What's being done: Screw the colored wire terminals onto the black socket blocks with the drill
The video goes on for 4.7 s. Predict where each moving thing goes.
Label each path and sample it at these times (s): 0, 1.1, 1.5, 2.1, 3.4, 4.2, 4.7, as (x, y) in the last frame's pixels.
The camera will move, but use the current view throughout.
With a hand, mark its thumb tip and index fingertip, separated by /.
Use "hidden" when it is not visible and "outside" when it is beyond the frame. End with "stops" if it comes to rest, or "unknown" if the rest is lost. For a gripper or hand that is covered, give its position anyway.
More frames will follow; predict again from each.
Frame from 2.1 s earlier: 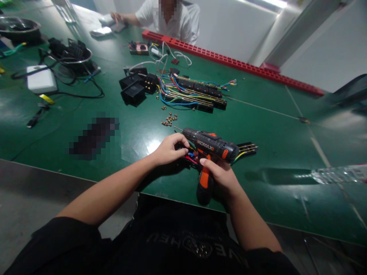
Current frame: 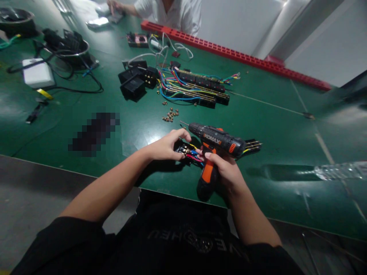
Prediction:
black and orange cordless drill: (214, 145) (209, 146) (208, 145) (206, 146) (229, 146) (218, 144) (219, 143)
left hand: (182, 156)/(189, 142) (187, 157)/(188, 150) (188, 157)/(187, 150) (185, 157)/(190, 150) (187, 158)/(192, 155) (190, 156)/(193, 151) (190, 156)/(191, 146)
right hand: (204, 152)/(202, 145) (203, 155)/(203, 143) (201, 155)/(200, 147) (200, 155)/(199, 147) (222, 156)/(219, 148) (210, 155)/(212, 138) (211, 153)/(209, 141)

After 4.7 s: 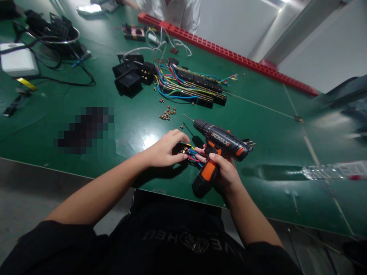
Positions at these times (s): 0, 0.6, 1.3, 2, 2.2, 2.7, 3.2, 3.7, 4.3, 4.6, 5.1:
black and orange cordless drill: (218, 144) (221, 146) (251, 167) (255, 173) stops
black socket block assembly with colored wires: (193, 154) (192, 155) (202, 155) (201, 155) (201, 155) (200, 154) (199, 154) (190, 153) (189, 153) stops
left hand: (187, 155)/(188, 145) (184, 158)/(187, 147) (185, 157)/(187, 149) (185, 157)/(188, 150) (185, 157)/(188, 150) (185, 158)/(188, 149) (186, 157)/(189, 148) (187, 157)/(188, 148) (188, 157)/(188, 147) (188, 156)/(187, 148) (186, 158)/(182, 150)
right hand: (208, 153)/(207, 141) (212, 155)/(207, 145) (252, 176)/(258, 166) (257, 184)/(263, 179) (257, 182)/(264, 180) (256, 185)/(259, 177) (246, 165)/(246, 161) (193, 152)/(192, 154) (190, 151)/(191, 155) stops

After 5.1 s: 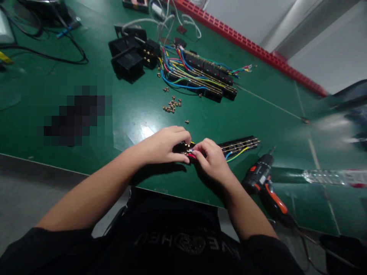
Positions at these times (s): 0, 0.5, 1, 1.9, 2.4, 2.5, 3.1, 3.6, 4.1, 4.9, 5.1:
left hand: (192, 158)/(188, 148) (186, 147)/(187, 148) (188, 148)/(190, 151) (183, 138)/(184, 141) (186, 148)/(187, 148) (187, 147)/(187, 147) (186, 145)/(187, 145) (188, 146)/(186, 145) (187, 144)/(191, 141) (187, 152)/(188, 152) (187, 152)/(187, 152)

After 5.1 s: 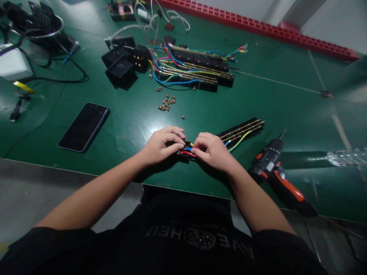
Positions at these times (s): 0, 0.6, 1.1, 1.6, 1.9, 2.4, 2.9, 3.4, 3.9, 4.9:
left hand: (184, 146)/(184, 146) (183, 147)/(183, 145) (183, 145)/(183, 146) (181, 146)/(182, 148) (181, 146)/(181, 149) (177, 145)/(180, 151) (181, 146)/(180, 152) (179, 146)/(181, 149) (178, 146)/(181, 153) (177, 142)/(182, 138)

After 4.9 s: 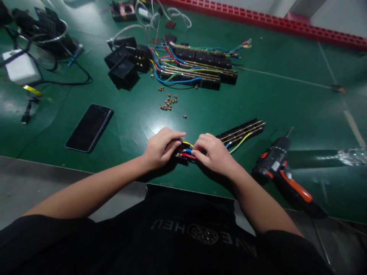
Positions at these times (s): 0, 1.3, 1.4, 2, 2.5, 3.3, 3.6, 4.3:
left hand: (179, 142)/(184, 138) (179, 149)/(179, 149) (180, 149)/(180, 150) (181, 150)/(181, 150) (181, 151)/(180, 151) (183, 151)/(186, 145) (183, 150)/(185, 148) (183, 150)/(185, 149)

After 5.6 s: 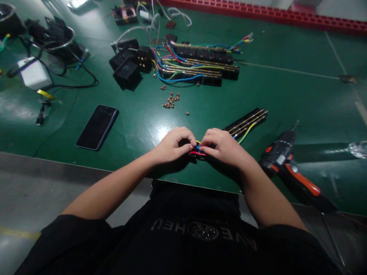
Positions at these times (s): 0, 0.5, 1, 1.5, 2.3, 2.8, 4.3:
black and orange cordless drill: (283, 158) (283, 158) (283, 158) (302, 157) (336, 155) (321, 137) (321, 117)
black socket block assembly with colored wires: (197, 150) (198, 149) (199, 149) (210, 146) (209, 145) (207, 146) (203, 147)
left hand: (192, 146)/(194, 148) (192, 154)/(193, 145) (187, 155)/(193, 148) (187, 155)/(193, 147) (189, 155)/(195, 147) (189, 154)/(190, 142) (190, 155)/(189, 137)

